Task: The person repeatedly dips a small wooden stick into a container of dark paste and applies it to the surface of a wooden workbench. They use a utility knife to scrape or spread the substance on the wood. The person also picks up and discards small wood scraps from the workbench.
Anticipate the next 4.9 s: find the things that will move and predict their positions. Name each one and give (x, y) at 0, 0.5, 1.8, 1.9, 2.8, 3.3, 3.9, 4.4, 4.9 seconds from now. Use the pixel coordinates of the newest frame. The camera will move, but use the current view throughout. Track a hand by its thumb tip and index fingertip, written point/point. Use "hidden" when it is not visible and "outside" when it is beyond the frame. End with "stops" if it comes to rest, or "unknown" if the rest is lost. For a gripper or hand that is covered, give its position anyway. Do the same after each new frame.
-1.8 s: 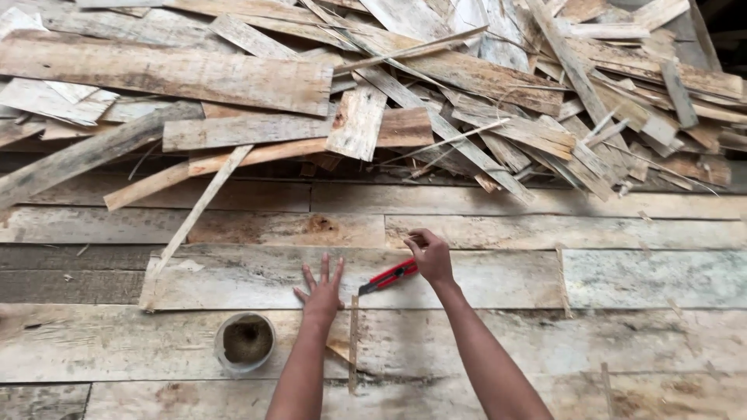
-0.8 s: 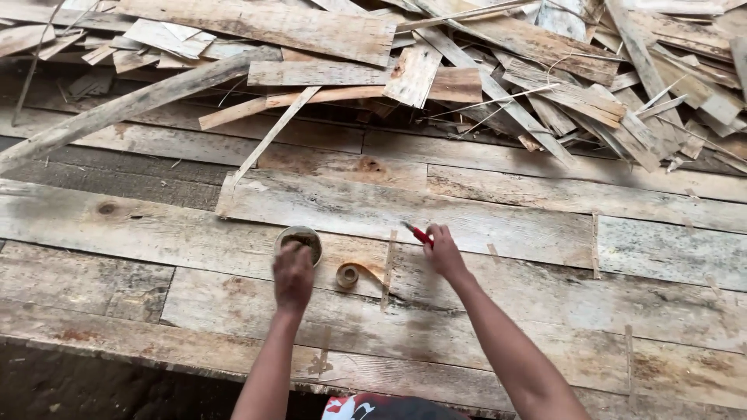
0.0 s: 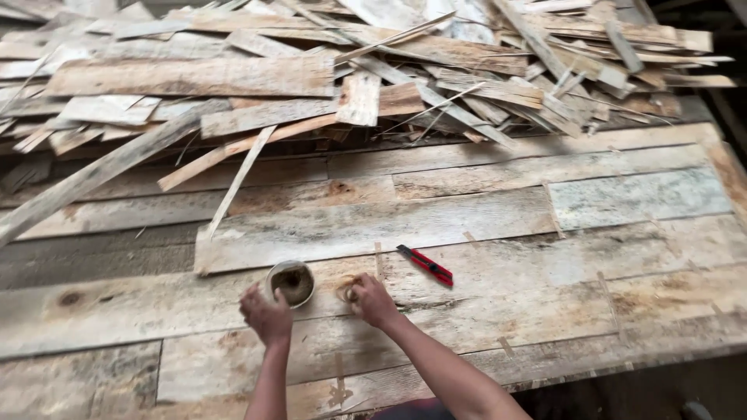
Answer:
red utility knife: (428, 266) (428, 266) (562, 269) (575, 280) (643, 279) stops
plastic cup with dark contents: (291, 283) (288, 287) (454, 293) (474, 289) (528, 294) stops
roll of brown paper tape: (351, 293) (443, 258) (552, 282) (572, 281) (592, 274) (605, 277) (612, 280) (608, 283) hidden
left hand: (277, 292)/(259, 284) (265, 286)/(263, 283) (438, 290)/(436, 286) (459, 288)/(458, 283) (571, 269)/(575, 256) (576, 271)/(571, 264) (581, 263)/(574, 249) (569, 270)/(567, 253) (574, 284)/(573, 261)
right hand: (354, 302)/(354, 298) (445, 260)/(450, 261) (536, 286)/(547, 295) (558, 284)/(561, 284) (578, 276)/(581, 285) (590, 279)/(595, 289) (586, 281)/(582, 270) (583, 280)/(584, 296) (582, 282)/(574, 268)

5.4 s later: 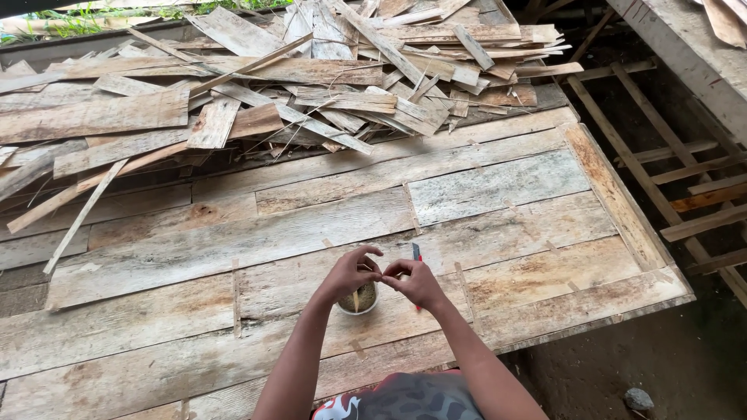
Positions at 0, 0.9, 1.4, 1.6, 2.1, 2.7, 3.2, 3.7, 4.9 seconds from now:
strip of brown paper tape: hidden (346, 287) (350, 278) (351, 275) (367, 269) (398, 252) (387, 200) (348, 149) (399, 233)
left hand: (379, 280)/(383, 254) (367, 266)/(359, 245) (365, 262)/(355, 243) (364, 260)/(356, 244) (370, 256)/(362, 240) (344, 284)/(334, 276) (340, 247)/(333, 235) (308, 239)/(324, 207) (333, 242)/(331, 230)
right hand: (382, 279)/(382, 273) (417, 262)/(428, 251) (448, 274)/(457, 268) (431, 272)/(448, 253) (363, 275)/(368, 269) (403, 254)/(401, 256) (380, 190)/(373, 195) (334, 139)/(342, 147) (400, 234)/(393, 242)

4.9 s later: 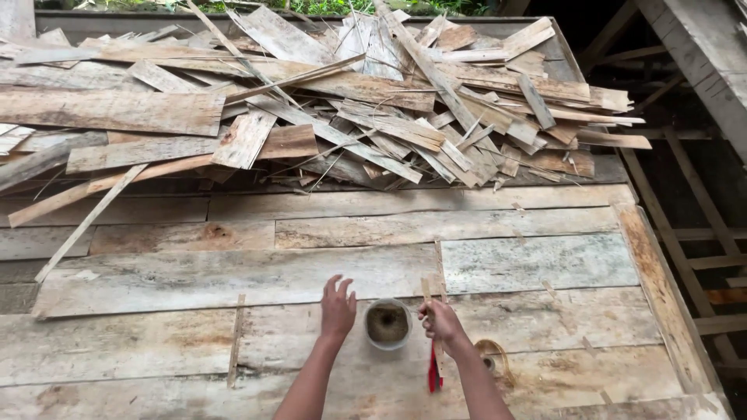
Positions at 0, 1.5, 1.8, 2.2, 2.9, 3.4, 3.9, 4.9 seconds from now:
strip of brown paper tape: (427, 301) (368, 365) (371, 371) (376, 370) (374, 375) (383, 379) (377, 343) (350, 273)
left hand: (353, 293)/(352, 280) (351, 381)/(374, 355) (354, 395)/(373, 353) (351, 390)/(381, 354) (351, 381)/(379, 347) (344, 396)/(371, 353) (361, 396)/(366, 388) (318, 269)/(321, 248)
right hand: (428, 303)/(419, 310) (373, 373)/(379, 369) (374, 372)/(381, 369) (383, 373)/(379, 371) (373, 387)/(378, 377) (383, 390)/(391, 380) (374, 348)/(379, 345) (340, 260)/(344, 260)

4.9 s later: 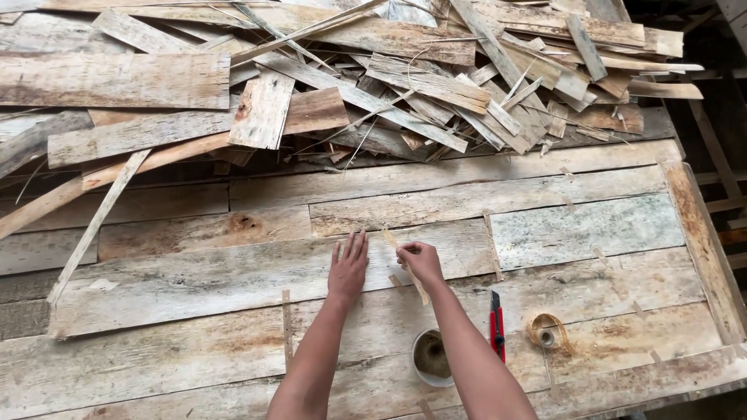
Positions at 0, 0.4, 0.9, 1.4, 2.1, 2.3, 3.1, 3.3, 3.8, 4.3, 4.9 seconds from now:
strip of brown paper tape: (406, 264) (396, 257) (445, 248) (454, 241) (453, 241) (453, 238) (466, 247) (469, 249) (477, 315) (467, 318) (471, 322)
left hand: (367, 260)/(368, 237) (371, 259)/(369, 236) (380, 256)/(378, 238) (410, 254)/(423, 237) (435, 242)/(447, 228) (432, 241)/(447, 227) (433, 243)/(447, 227) (429, 243)/(447, 228) (421, 239)/(444, 223) stops
right hand: (394, 252)/(397, 250) (385, 243)/(386, 242) (439, 234)/(441, 234) (451, 234)/(451, 233) (451, 234)/(448, 233) (452, 234)/(451, 233) (442, 243)/(443, 243) (465, 242)/(469, 243) (480, 285)/(484, 284) (472, 288)/(477, 286) (471, 293)/(475, 291)

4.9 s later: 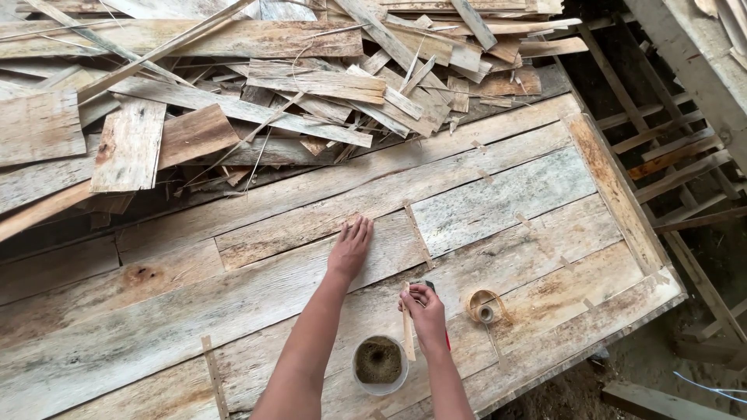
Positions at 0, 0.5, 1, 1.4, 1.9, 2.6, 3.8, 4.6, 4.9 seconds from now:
strip of brown paper tape: (407, 322) (407, 322) (406, 334) (405, 359) (390, 378) (385, 375) (380, 204) (372, 197) (384, 200)
left hand: (349, 246)/(372, 223) (353, 248)/(370, 224) (345, 265)/(356, 234) (390, 305)/(386, 293) (379, 342)/(374, 316) (372, 335)/(368, 314) (360, 251)/(361, 227) stops
right hand: (402, 293)/(407, 289) (402, 294)/(407, 288) (401, 304)/(404, 297) (388, 324)/(391, 316) (375, 359)/(379, 346) (376, 374)/(379, 360) (377, 192)/(373, 204) (371, 183)/(366, 190) (369, 215)/(386, 215)

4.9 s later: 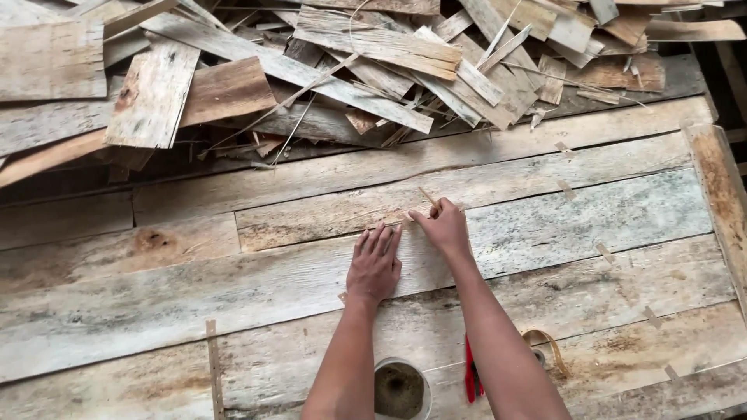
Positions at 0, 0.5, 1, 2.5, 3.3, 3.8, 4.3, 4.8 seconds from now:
plastic cup with dark contents: (399, 390) (399, 390) (399, 390) (399, 390) (399, 390) (389, 401) (354, 406) outside
strip of brown paper tape: (431, 201) (433, 199) (427, 202) (460, 321) (460, 372) outside outside outside
left hand: (395, 258)/(402, 228) (396, 259)/(403, 229) (395, 258)/(402, 227) (392, 258)/(399, 231) (381, 346)/(383, 339) (363, 381)/(372, 366) (328, 385)/(335, 367) (288, 377)/(292, 362)
right hand: (410, 216)/(431, 218) (407, 220)/(432, 219) (402, 227)/(427, 221) (445, 312)/(444, 312) (460, 367)/(454, 369) outside/(425, 410) outside/(392, 419) outside/(347, 415)

